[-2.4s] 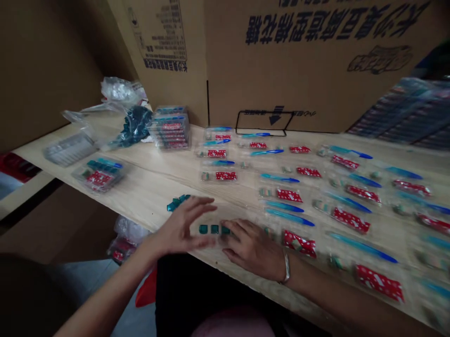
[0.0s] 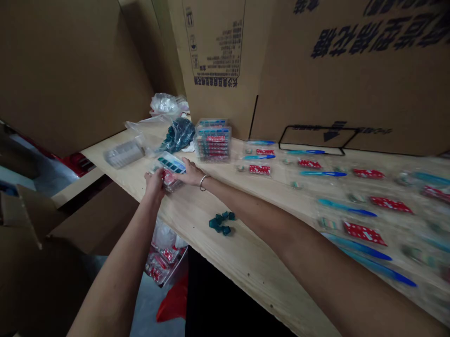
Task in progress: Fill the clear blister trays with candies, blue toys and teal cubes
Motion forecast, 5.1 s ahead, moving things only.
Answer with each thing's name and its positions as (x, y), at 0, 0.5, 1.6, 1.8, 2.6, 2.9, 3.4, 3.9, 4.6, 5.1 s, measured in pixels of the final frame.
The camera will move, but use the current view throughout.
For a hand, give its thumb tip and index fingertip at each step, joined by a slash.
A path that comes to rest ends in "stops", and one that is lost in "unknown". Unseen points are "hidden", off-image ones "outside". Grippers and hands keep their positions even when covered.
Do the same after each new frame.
left hand: (163, 168)/(154, 167) (161, 176)/(134, 166) outside outside/(349, 333) outside outside outside outside unknown
right hand: (171, 177)/(180, 159) (221, 188)/(217, 182) outside outside outside outside outside outside outside outside

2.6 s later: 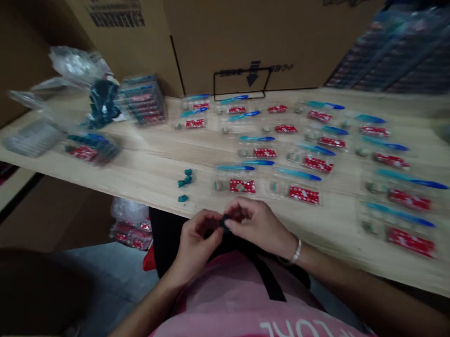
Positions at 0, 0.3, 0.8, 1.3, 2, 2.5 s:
small teal cube: (226, 223) (269, 253) (280, 246) (256, 217) (261, 223) (261, 223)
small teal cube: (222, 225) (265, 255) (264, 267) (249, 232) (276, 269) (280, 243)
left hand: (225, 224)/(222, 217) (274, 258)/(264, 247) (272, 256)/(260, 249) (250, 235)/(243, 224) (292, 282)/(280, 280) (276, 239)/(275, 243)
right hand: (225, 223)/(225, 219) (270, 260)/(273, 256) (281, 248)/(286, 249) (262, 226)/(255, 229) (283, 272)/(288, 274) (287, 249)/(286, 249)

